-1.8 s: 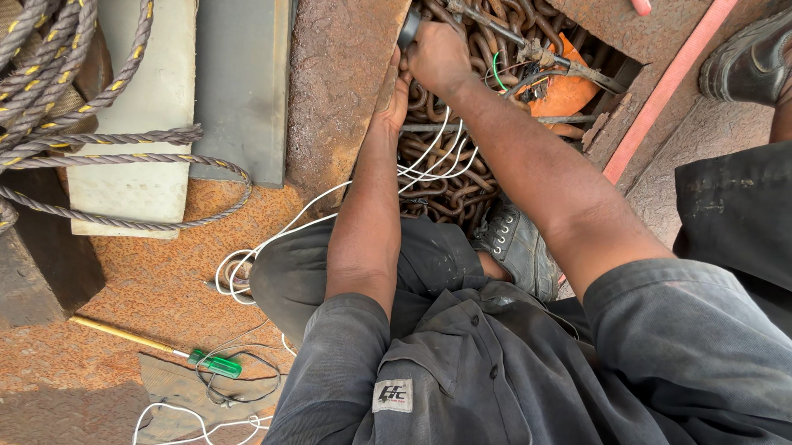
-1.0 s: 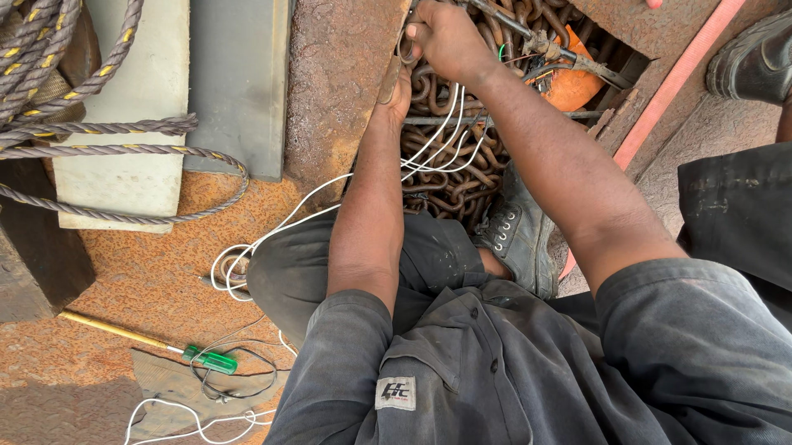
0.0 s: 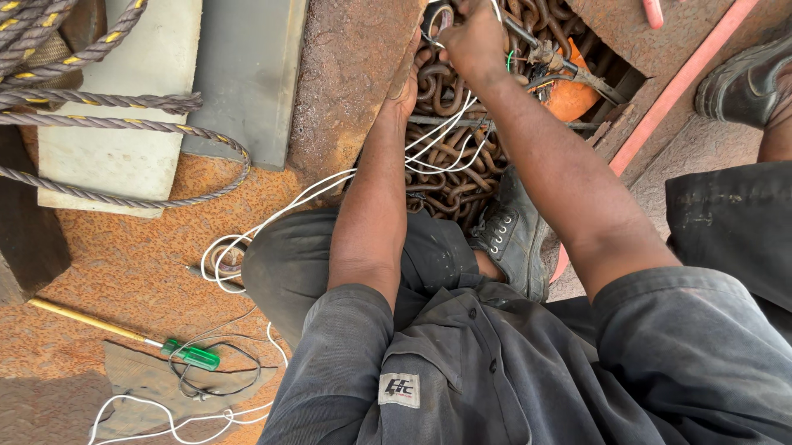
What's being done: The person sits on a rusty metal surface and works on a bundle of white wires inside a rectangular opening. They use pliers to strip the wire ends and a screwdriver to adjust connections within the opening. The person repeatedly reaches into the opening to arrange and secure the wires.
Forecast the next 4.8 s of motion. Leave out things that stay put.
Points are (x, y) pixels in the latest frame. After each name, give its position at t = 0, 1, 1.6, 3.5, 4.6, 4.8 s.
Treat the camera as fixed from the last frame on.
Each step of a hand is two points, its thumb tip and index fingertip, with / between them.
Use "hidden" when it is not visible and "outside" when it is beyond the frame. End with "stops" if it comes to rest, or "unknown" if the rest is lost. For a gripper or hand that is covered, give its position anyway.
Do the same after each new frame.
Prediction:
roll of black tape: (438, 23) (433, 58) (436, 46) (378, 120) (408, 162) (427, 193)
bundle of white wires: (445, 130) (445, 137) (450, 130) hidden (472, 126) (467, 145)
left hand: (423, 15)/(423, 7) (432, 16)/(428, 21) (432, 19)/(437, 13) (377, 108)/(355, 89) (419, 150)/(417, 101) (433, 189)/(441, 153)
right hand: (435, 20)/(443, 3) (442, 48)/(431, 20) (444, 27)/(448, 1) unknown

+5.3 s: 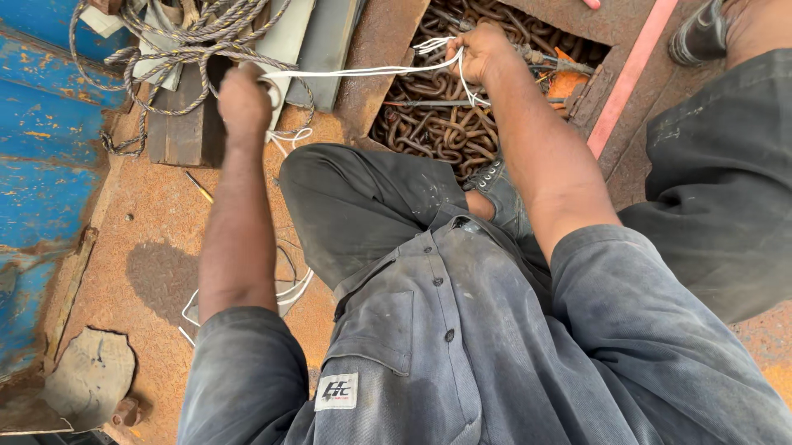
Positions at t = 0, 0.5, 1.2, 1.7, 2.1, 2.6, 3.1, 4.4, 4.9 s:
pink-handled pliers: (593, 4) (593, 4) (593, 4) (593, 4) (593, 4) (593, 4) (593, 4) (454, 85) (391, 145)
roll of black tape: (266, 94) (375, 119) (397, 101) (472, 95) (510, 98) (519, 97) (514, 103) (300, 107) (355, 148)
bundle of white wires: (427, 64) (457, 85) (450, 104) (498, 83) (542, 83) (552, 80) (547, 82) (366, 66) (398, 84)
long loose length of white wire: (285, 138) (243, 204) (268, 175) (268, 198) (279, 211) (286, 214) (285, 210) (265, 205) (270, 241)
left hand: (269, 77)/(269, 69) (382, 116)/(394, 89) (396, 100)/(411, 91) (472, 92)/(469, 59) (512, 95)/(523, 82) (520, 95)/(532, 79) (513, 99)/(525, 84) (303, 113)/(312, 101) (355, 140)/(355, 129)
right hand: (453, 25)/(445, 28) (448, 57)/(453, 66) (482, 92)/(480, 87) (508, 31)/(503, 40) (553, 19)/(546, 25) (558, 25)/(550, 29) (549, 32)/(542, 35) (467, 133)/(452, 114) (426, 194)/(399, 164)

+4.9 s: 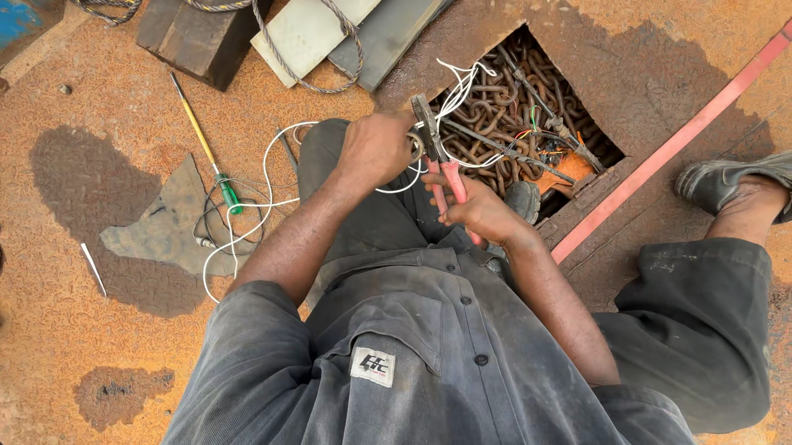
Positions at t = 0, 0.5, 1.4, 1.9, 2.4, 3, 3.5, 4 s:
pink-handled pliers: (439, 158) (432, 172) (479, 200) (489, 176) (535, 174) (614, 230) (619, 238) (616, 229)
roll of black tape: (411, 148) (405, 162) (468, 182) (490, 178) (456, 151) (404, 108) (584, 245) (584, 245)
bundle of white wires: (455, 99) (454, 113) (464, 144) (462, 134) (463, 145) stops
long loose length of white wire: (267, 198) (275, 188) (271, 165) (279, 165) (219, 86) (230, 135) stops
left hand: (404, 137)/(406, 125) (393, 151)/(405, 137) (456, 178)/(459, 171) (477, 163)/(485, 161) (22, 54)/(49, 18) (372, 125)/(377, 112) (546, 233)/(549, 221) (527, 149)/(525, 149)
right hand: (448, 217)/(429, 176) (442, 221)/(442, 202) (470, 226)/(477, 228) (469, 205)/(466, 213) (493, 210)/(502, 212) (575, 255)/(578, 248) (576, 260)/(575, 251) (557, 256)/(561, 248)

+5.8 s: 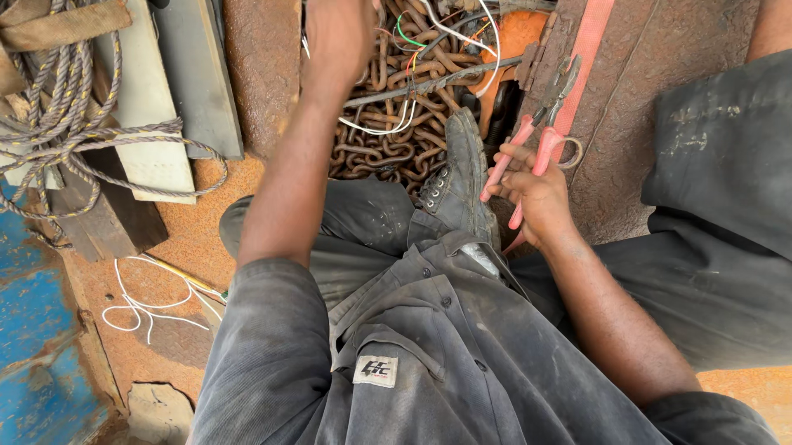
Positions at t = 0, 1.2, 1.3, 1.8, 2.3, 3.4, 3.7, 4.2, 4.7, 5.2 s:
pink-handled pliers: (542, 124) (472, 190) (466, 193) (466, 194) (468, 211) (637, 98) stops
bundle of white wires: (390, 99) (364, 142) (365, 144) (365, 141) (369, 140) (378, 109) (374, 111) (384, 121) (381, 122) (374, 120)
short green wire: (405, 33) (405, 33) (405, 33) hidden hidden (409, 20) (449, 52) (453, 65) (447, 66) (448, 70)
left hand: outside/(364, 6) (442, 161)/(443, 151) (444, 162)/(439, 157) (438, 165)/(442, 168) (438, 164)/(442, 177) (462, 131)/(462, 136) (466, 132)/(470, 133) (482, 85)/(489, 75) (475, 82)/(481, 73) (471, 83)/(476, 77)
right hand: (510, 179)/(504, 150) (509, 222)/(501, 179) (509, 221)/(502, 174) (505, 214)/(496, 184) (505, 251)/(481, 241) (431, 24)/(438, 24) (492, 47)/(494, 45) (492, 78)/(489, 81) (483, 82)/(482, 81) (478, 76)/(474, 85)

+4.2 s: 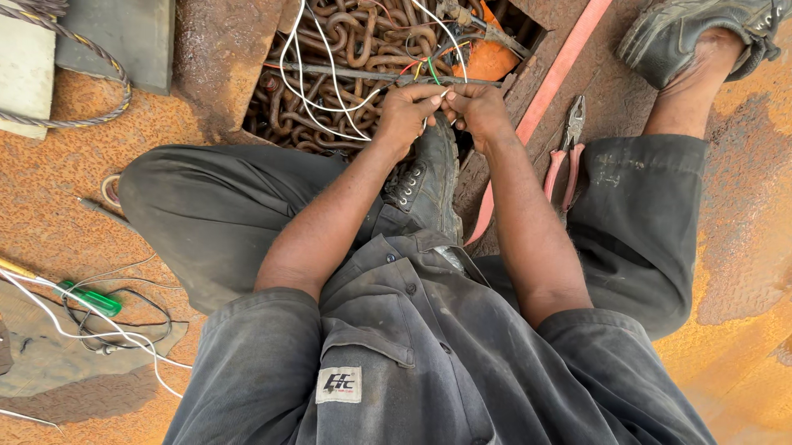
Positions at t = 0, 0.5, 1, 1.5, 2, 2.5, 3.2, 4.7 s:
bundle of white wires: (337, 101) (335, 102) (326, 98) (317, 85) stops
left hand: (441, 99)/(448, 91) (436, 93)/(441, 87) (430, 93)/(435, 89) (416, 91)/(423, 87) (421, 90)/(428, 88) (424, 86)/(432, 83) stops
right hand: (447, 95)/(443, 96) (444, 97)/(440, 95) (439, 89)/(434, 96) (420, 100)/(416, 107) (435, 93)/(436, 97) (438, 98)/(437, 94) (429, 80)/(422, 87) (440, 86)/(435, 93)

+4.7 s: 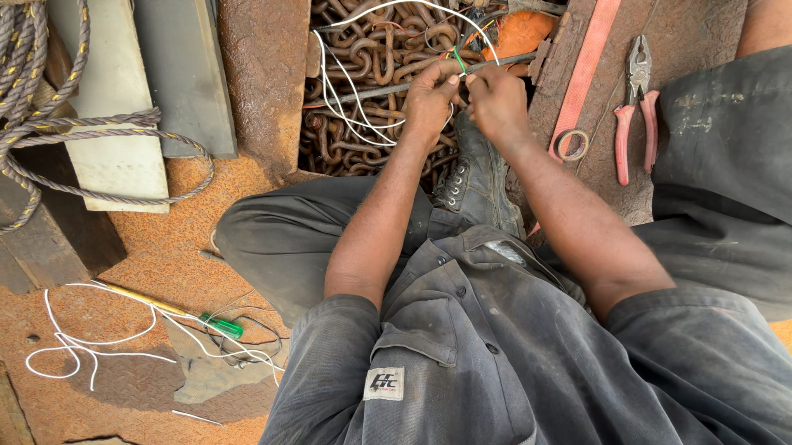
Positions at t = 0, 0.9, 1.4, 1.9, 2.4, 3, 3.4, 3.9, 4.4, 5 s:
pink-handled pliers: (637, 103) (637, 103) (637, 103) (637, 103) (637, 103) (638, 90) (641, 90) (498, 133) (474, 135) (458, 161)
bundle of white wires: (356, 105) (357, 110) (371, 118) (399, 121) (378, 122) (362, 112) (362, 110) (358, 113) (354, 116) (356, 110)
left hand: (456, 79)/(463, 70) (455, 86)/(459, 79) (383, 36)/(370, 18) (395, 33)/outside (465, 157)/(461, 144) (442, 108)/(450, 103) (436, 94)/(448, 99) (444, 100)/(456, 102) (443, 108)/(446, 111) (428, 101)/(424, 117)
right hand: (475, 73)/(472, 82) (476, 69)/(474, 92) (493, 59)/(511, 40) (476, 18)/(478, 6) (489, 146)/(482, 133) (599, 133)/(649, 95) (606, 132)/(662, 106) (515, 194)/(494, 155) (512, 170)/(506, 136) (488, 211)/(458, 193)

